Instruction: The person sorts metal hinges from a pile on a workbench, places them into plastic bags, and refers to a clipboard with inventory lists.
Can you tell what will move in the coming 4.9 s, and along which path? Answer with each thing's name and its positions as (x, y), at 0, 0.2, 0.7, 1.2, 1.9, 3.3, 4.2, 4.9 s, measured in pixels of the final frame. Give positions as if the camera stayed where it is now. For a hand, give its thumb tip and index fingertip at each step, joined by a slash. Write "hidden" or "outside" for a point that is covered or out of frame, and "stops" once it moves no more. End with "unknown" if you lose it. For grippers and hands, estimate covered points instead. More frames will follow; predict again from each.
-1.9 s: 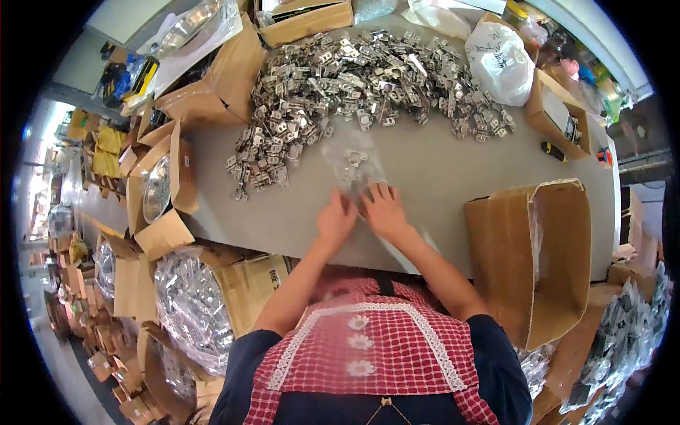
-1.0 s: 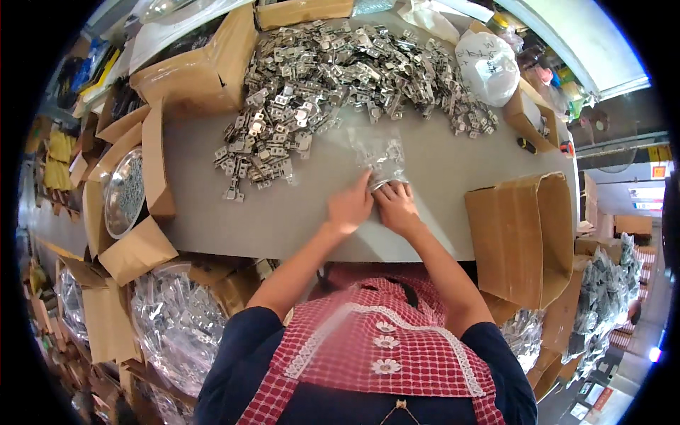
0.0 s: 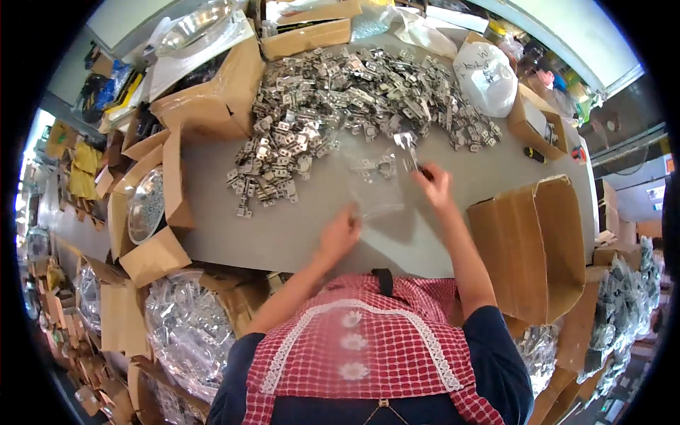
silver metal hinge: (408, 152) (429, 199) (446, 208) (418, 204) (378, 191) stops
silver metal hinge: hidden (409, 159) (409, 159) (409, 159) (409, 159) (400, 241) (387, 213) (387, 206)
left hand: (358, 223)/(352, 205) (359, 222)/(353, 203) (358, 221)/(352, 202) (355, 219)/(349, 207) (366, 226)/(362, 220) (360, 219)/(351, 214) (367, 231)/(361, 227) (364, 233)/(359, 239)
right hand: (415, 175)/(418, 171) (445, 202)/(451, 191) (438, 226)/(450, 223) (429, 223)/(427, 224) (383, 220)/(377, 218) (411, 251)/(420, 251) (382, 253)/(380, 232) (389, 244)/(388, 233)

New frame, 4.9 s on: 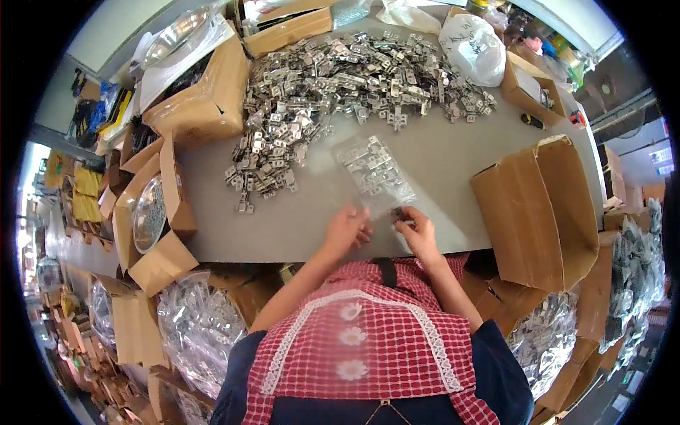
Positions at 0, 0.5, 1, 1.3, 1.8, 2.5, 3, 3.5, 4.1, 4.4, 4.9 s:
clear plastic zip bag: (376, 175) (375, 180) (371, 191) (331, 220) (138, 402) hidden hidden hidden hidden hidden hidden
silver metal hinge: (363, 152) (361, 160) (362, 168) hidden hidden hidden hidden hidden hidden hidden hidden
silver metal hinge: (387, 184) (383, 190) (371, 192) hidden hidden hidden hidden hidden hidden hidden hidden
clear plastic zip bag: hidden hidden hidden hidden hidden (502, 142) (375, 176) (361, 168) (328, 203) (332, 209) (337, 171)
left hand: (367, 215)/(363, 222) (367, 220)/(366, 226) (354, 219)/(352, 225) (295, 216)/(298, 222) (165, 422)/(170, 421) (324, 217)/(303, 188) (374, 180)/(367, 154) (336, 166)/(329, 150) (378, 196)/(368, 211) (371, 196)/(370, 208) (363, 188)/(358, 183)
right hand: (394, 223)/(392, 212) (374, 216)/(374, 228) (411, 206)/(412, 213) (486, 176)/(484, 168) (482, 130)/(480, 120) (528, 165)/(525, 159) (402, 205)/(393, 196) (402, 177)/(399, 177) (375, 208)/(371, 211) (378, 201)/(379, 208) (380, 175)/(371, 160)

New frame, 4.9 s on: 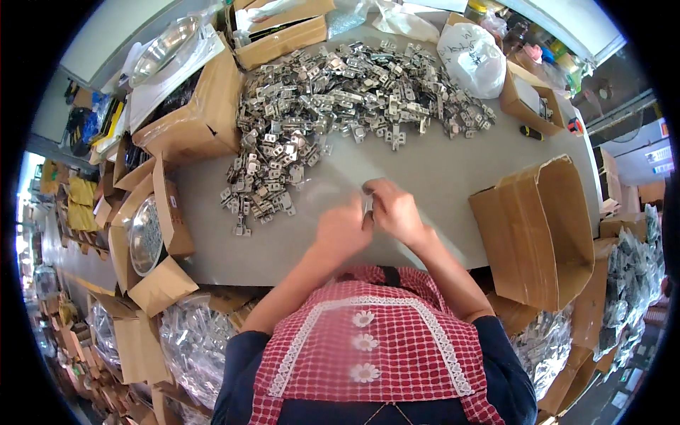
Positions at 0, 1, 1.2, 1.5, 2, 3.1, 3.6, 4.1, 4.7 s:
clear plastic zip bag: (335, 197) (326, 174) (350, 176) (361, 181) (352, 175) (359, 172) (355, 173) (355, 174) (347, 172)
silver metal hinge: hidden (373, 209) (379, 210) (379, 195) (346, 175) (356, 170) (363, 171) (361, 171) (342, 166)
left hand: (361, 213)/(356, 208) (338, 209)/(340, 191) (361, 213)/(364, 198) (365, 223)/(361, 199) (357, 219)/(352, 196) (359, 198)/(341, 173) (358, 209)/(345, 181) (359, 205)/(348, 171) (360, 218)/(355, 193)
right hand: (378, 200)/(370, 185) (392, 219)/(400, 218) (386, 221)/(401, 221) (378, 217)/(387, 220) (378, 223)/(365, 208) (378, 217)/(375, 197) (381, 217)/(377, 200) (375, 213)/(370, 195) (363, 218)/(352, 205)

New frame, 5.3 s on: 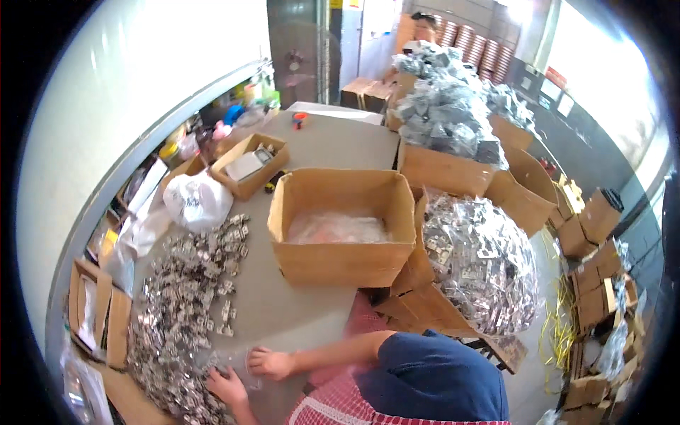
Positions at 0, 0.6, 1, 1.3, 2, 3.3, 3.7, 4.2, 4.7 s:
left hand: (227, 370)/(213, 368) (254, 386)/(237, 381) (263, 386)/(248, 384) (261, 386)/(247, 383) (261, 389)/(249, 385) (260, 393)/(247, 387) (260, 390)/(247, 385) (261, 389)/(248, 384) (266, 385)/(255, 381)
right hand: (269, 380)/(254, 374) (272, 383)/(255, 378) (271, 383)/(253, 380) (270, 383)/(252, 379) (272, 383)/(250, 378) (262, 392)/(245, 387) (263, 388)/(239, 381) (264, 387)/(240, 380) (268, 383)/(241, 382)

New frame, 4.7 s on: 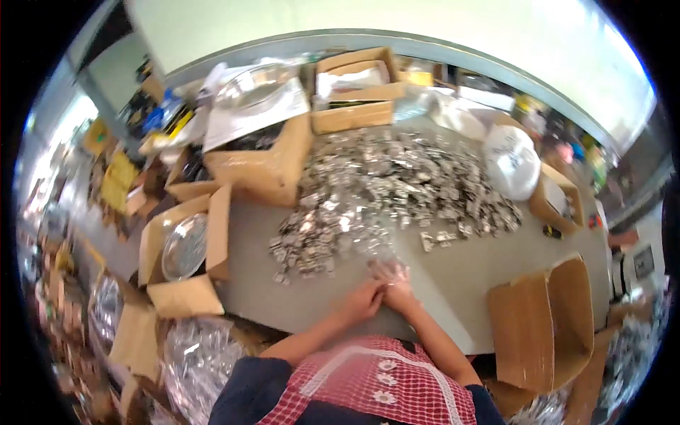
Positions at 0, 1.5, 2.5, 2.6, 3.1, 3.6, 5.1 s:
clear plastic zip bag: (377, 250) (394, 264) (391, 267) (393, 267) (404, 297) stops
silver metal hinge: hidden (393, 265) (389, 269) (391, 268) (387, 272) (380, 278) hidden
empty steel bowl: (253, 86) (327, 67) (274, 76) stops
clipboard with white papers: (255, 115) (255, 115) (247, 113) (252, 111) (291, 164) (316, 176) (355, 223)
left hand: (382, 294)/(383, 283) (296, 79)/(299, 80) (209, 151)/(216, 131) (217, 146)/(223, 127) (332, 194)/(325, 160) (328, 226)/(313, 196) (327, 193)/(342, 195)
right hand: (376, 291)/(369, 265) (411, 273)/(404, 269) (409, 277)/(401, 270) (416, 281)/(408, 274) (384, 215)/(365, 208) (359, 212)/(352, 181) (401, 260)/(405, 238)

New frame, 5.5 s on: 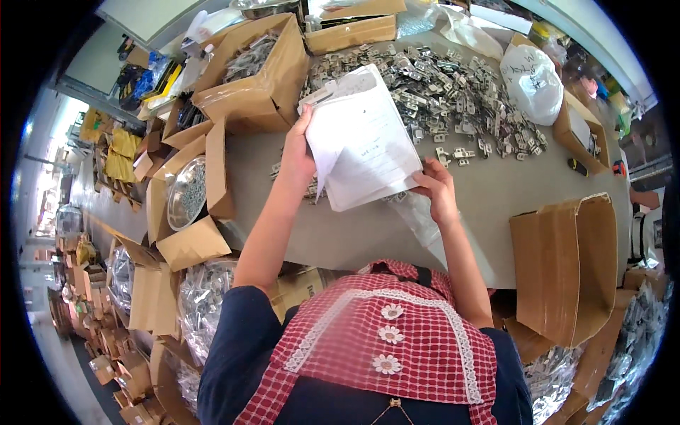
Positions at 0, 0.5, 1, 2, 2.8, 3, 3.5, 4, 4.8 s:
clipboard with white papers: (361, 136) (362, 137) (358, 139) (355, 139) (351, 155) stops
left hand: (308, 103)/(331, 104) (330, 110)/(352, 111) (354, 150)/(356, 152) (280, 124)/(284, 125) (349, 181)/(353, 154) (342, 179)/(349, 155) (379, 202)/(375, 182) (327, 167)/(330, 165) (317, 169)/(327, 163)
right hand: (418, 172)/(417, 162) (413, 169)/(417, 162) (415, 160)/(417, 153) (406, 169)/(421, 148) (405, 199)/(409, 171) (408, 200)/(411, 174) (404, 198)/(410, 174) (404, 197)/(402, 179) (407, 197)/(404, 181)

